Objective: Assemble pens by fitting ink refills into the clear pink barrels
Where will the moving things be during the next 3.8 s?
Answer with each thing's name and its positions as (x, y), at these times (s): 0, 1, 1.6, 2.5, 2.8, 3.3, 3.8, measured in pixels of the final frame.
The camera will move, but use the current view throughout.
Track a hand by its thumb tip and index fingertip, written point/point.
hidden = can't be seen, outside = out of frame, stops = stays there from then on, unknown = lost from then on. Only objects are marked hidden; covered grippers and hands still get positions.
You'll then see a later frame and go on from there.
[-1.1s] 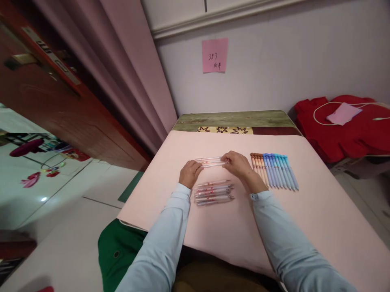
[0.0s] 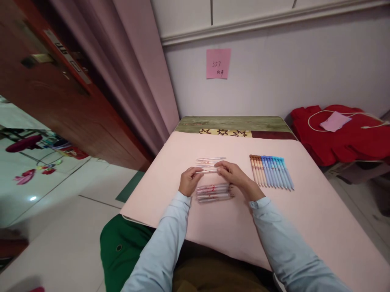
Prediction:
left hand: (203, 173)/(204, 172) (204, 172)/(205, 173) (204, 172)/(205, 173) (198, 170)/(199, 166) (198, 171)/(198, 165) (205, 176)/(203, 177) (211, 182)/(209, 180)
right hand: (219, 169)/(217, 170) (221, 172)/(223, 170) (222, 170)/(224, 175) (221, 178)/(222, 178) (222, 183)/(223, 184) (224, 186)/(223, 185) (223, 179)/(224, 182)

